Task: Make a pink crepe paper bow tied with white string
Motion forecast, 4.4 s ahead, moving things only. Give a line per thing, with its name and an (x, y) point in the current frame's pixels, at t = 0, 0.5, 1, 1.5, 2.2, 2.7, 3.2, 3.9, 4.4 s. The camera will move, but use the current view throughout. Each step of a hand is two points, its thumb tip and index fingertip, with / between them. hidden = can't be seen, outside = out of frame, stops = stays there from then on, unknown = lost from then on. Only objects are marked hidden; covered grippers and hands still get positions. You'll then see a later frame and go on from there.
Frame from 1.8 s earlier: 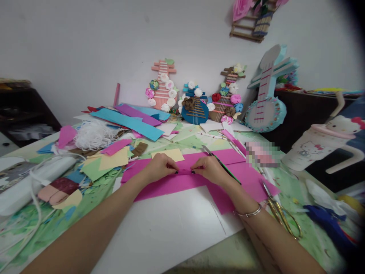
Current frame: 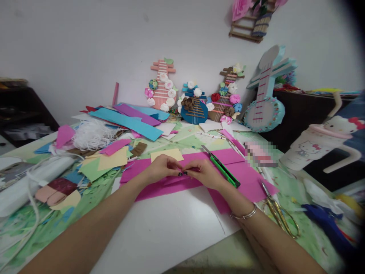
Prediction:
folded pink crepe paper strip: (181, 170) (180, 166) (181, 156) (176, 154) (179, 155) (182, 154) (180, 156) (180, 166) (177, 166)
folded pink crepe paper strip: (233, 141) (232, 140) (236, 143) (198, 141) (174, 149) hidden hidden hidden hidden
left hand: (182, 173)/(184, 170) (182, 167)/(181, 169) (182, 161)/(182, 163) (175, 156)/(176, 156) (177, 158)/(174, 158) (181, 159)/(180, 159) (183, 161)/(177, 158) (176, 166)/(180, 167) (167, 164)/(174, 166)
right hand: (186, 171)/(180, 172) (231, 139)/(232, 138) (238, 147)/(241, 149) (201, 144)/(202, 146) (182, 159)/(183, 159) (185, 160)/(185, 160) (185, 164)/(177, 165) (186, 163)/(178, 162) (185, 164)/(179, 165)

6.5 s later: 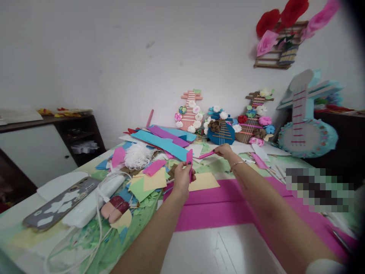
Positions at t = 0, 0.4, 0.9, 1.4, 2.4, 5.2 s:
folded pink crepe paper strip: (189, 164) (199, 167) (224, 195) (227, 205) (228, 205) (225, 207)
folded pink crepe paper strip: hidden (225, 188) (226, 201) hidden hidden hidden
left hand: (191, 164)/(191, 165) (200, 169)/(200, 171) (217, 194)/(222, 197) (221, 200)/(226, 202) (222, 206)/(218, 206) unknown

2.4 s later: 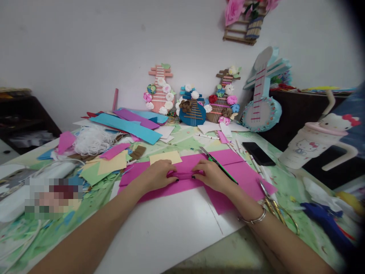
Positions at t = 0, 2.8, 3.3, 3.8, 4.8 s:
right hand: (194, 174)/(191, 173) (190, 178)/(185, 180) stops

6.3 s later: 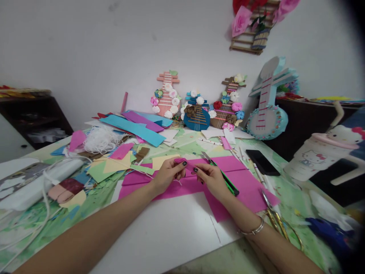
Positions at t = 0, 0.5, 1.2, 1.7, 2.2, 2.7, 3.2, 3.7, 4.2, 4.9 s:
folded pink crepe paper strip: (190, 166) (191, 165) (188, 166) (191, 169) (191, 176) (178, 154) (176, 154) (186, 171) stops
white string: (178, 181) (180, 181) (180, 182) (181, 190) (179, 193) (169, 197) (182, 181) (192, 174) (190, 183) (185, 191)
left hand: (188, 163)/(186, 168) (190, 165)/(188, 165) (194, 171)/(192, 171) (191, 176)/(190, 165) (191, 178)/(193, 185) (181, 153)/(183, 159) (180, 155)/(182, 160) (186, 172)/(188, 173) (190, 174)/(192, 166) (191, 178)/(193, 179)
right hand: (194, 169)/(190, 167) (196, 168)/(192, 166) (193, 171)/(194, 171) (197, 173)/(193, 170) (195, 175)/(190, 173) (182, 195)/(176, 197) (192, 174)/(191, 176) (203, 162)/(203, 162) (197, 167)/(196, 162) (188, 179)/(189, 159)

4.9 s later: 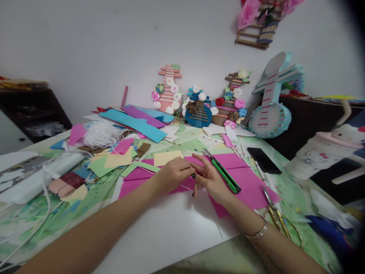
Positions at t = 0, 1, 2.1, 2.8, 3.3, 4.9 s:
folded pink crepe paper strip: (189, 169) (189, 156) (193, 163) (189, 159) (186, 161) (142, 140)
white string: (188, 187) (189, 161) (191, 170) (192, 166) (186, 162) (150, 138)
light green paper strip: (147, 167) hidden hidden (180, 177) (176, 170) hidden
left hand: (194, 174)/(196, 175) (187, 158)/(186, 155) (191, 165)/(191, 163) (188, 160)/(188, 158) (185, 163)/(185, 162) (149, 141)/(149, 141)
right hand: (192, 176)/(191, 155) (195, 169)/(193, 171) (196, 167)/(197, 171) (190, 178)/(187, 173) (185, 168)/(187, 166) (178, 136)/(177, 132)

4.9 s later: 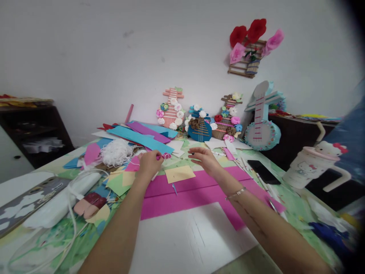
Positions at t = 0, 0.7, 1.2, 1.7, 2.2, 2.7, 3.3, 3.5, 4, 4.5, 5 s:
folded pink crepe paper strip: (158, 158) (200, 168) (200, 168) (204, 171) (208, 176) (208, 176) (210, 178) (209, 179) (206, 175) (214, 194) (211, 195)
white string: (166, 156) (193, 188) (198, 185) (206, 174) (213, 177) (212, 177) (214, 178) (213, 178) (207, 180) (211, 197) (206, 199)
left hand: (164, 159)/(164, 158) (199, 170)/(198, 168) (199, 171)/(198, 169) (203, 172)/(201, 174) (209, 179)/(206, 179) (209, 179)/(206, 179) (212, 180)/(208, 180) (210, 180)/(207, 181) (207, 177)/(204, 176) (215, 194)/(213, 194) (209, 197)/(210, 197)

